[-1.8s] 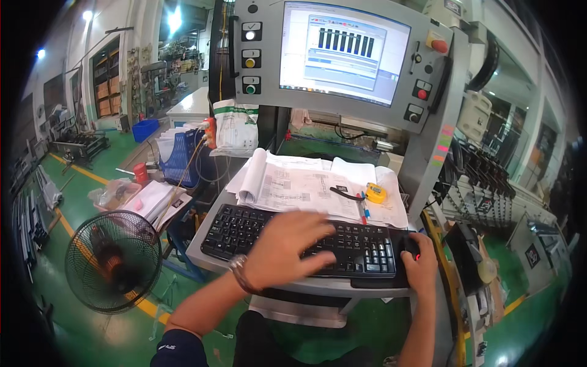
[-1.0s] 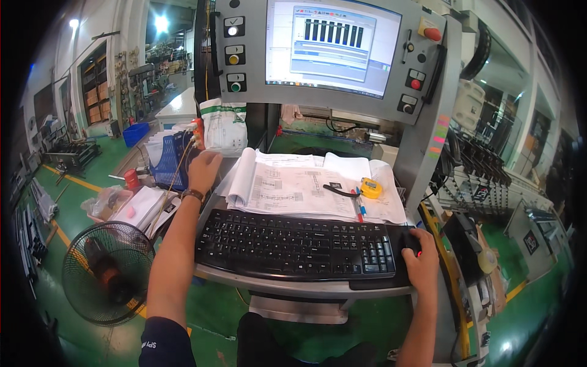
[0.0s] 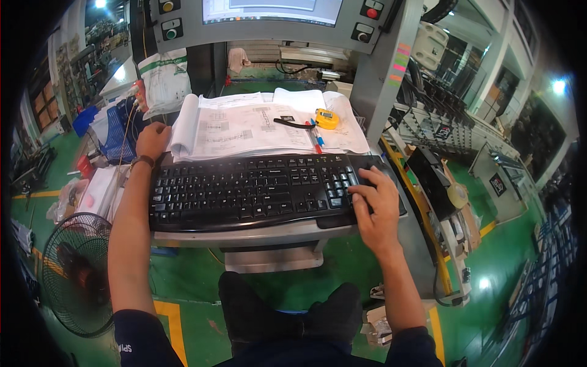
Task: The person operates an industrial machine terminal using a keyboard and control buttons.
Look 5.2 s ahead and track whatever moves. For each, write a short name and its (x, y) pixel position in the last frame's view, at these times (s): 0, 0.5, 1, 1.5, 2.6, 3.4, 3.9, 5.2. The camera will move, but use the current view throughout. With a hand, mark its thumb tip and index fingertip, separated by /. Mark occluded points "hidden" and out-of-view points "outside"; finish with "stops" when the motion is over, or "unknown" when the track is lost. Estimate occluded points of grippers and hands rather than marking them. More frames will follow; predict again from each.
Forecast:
right hand: (359, 195)/(356, 189) (352, 201)/(349, 194) (354, 205)/(350, 203) (303, 195)/(300, 187) (350, 207)/(351, 194) (344, 200)/(339, 190) (350, 197)/(347, 192) (347, 201)/(348, 190)

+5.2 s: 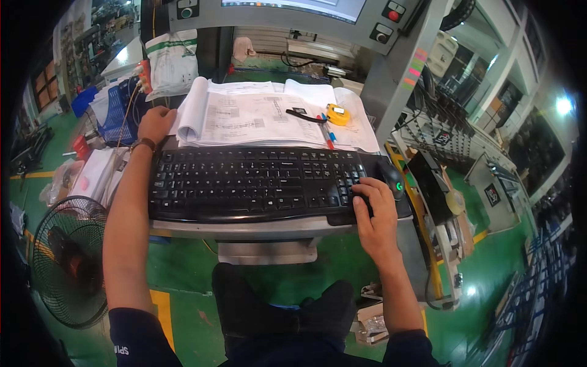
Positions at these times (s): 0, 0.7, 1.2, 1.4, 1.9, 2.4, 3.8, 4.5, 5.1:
right hand: (357, 200)/(359, 189) (359, 206)/(359, 201) (308, 196)/(306, 186) (315, 207)/(317, 197) (344, 213)/(346, 203) (360, 204)/(357, 195) (347, 196)/(343, 186) (316, 201)/(318, 191) (315, 207)/(317, 199)

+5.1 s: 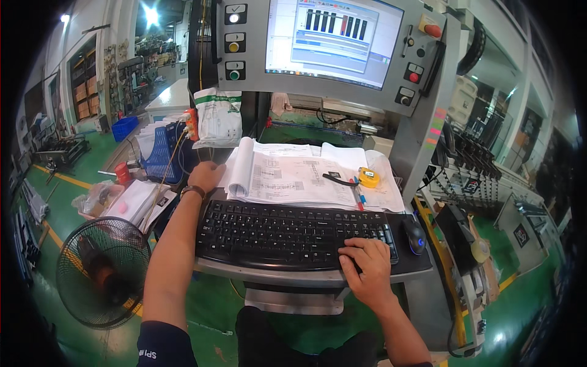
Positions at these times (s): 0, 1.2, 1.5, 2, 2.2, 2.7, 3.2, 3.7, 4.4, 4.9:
right hand: (343, 259)/(345, 253) (348, 267)/(349, 261) (357, 271)/(358, 265) (384, 261)/(387, 252) (384, 261)/(387, 251) (376, 258)/(376, 248) (380, 260)/(380, 256) (341, 258)/(345, 243) (369, 263)/(375, 246) (377, 251)/(380, 236)

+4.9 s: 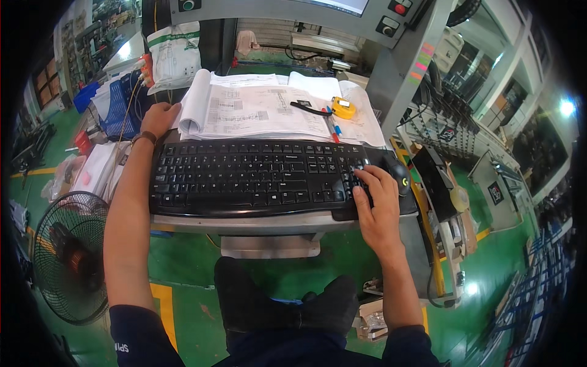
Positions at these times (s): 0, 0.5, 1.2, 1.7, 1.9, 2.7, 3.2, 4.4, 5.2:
right hand: (356, 190)/(359, 172) (361, 186)/(360, 181) (315, 197)/(318, 184) (325, 209)/(326, 195) (345, 204)/(347, 190) (362, 186)/(357, 173) (366, 184)/(361, 176) unknown

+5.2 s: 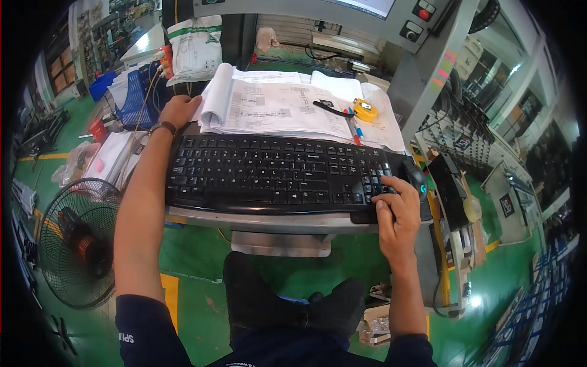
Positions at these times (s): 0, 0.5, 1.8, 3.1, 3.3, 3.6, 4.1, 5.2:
right hand: (385, 203)/(381, 200) (333, 190)/(331, 182) (347, 196)/(347, 186) (407, 176)/(417, 157) (409, 184)/(418, 162) (408, 184)/(416, 162) stops

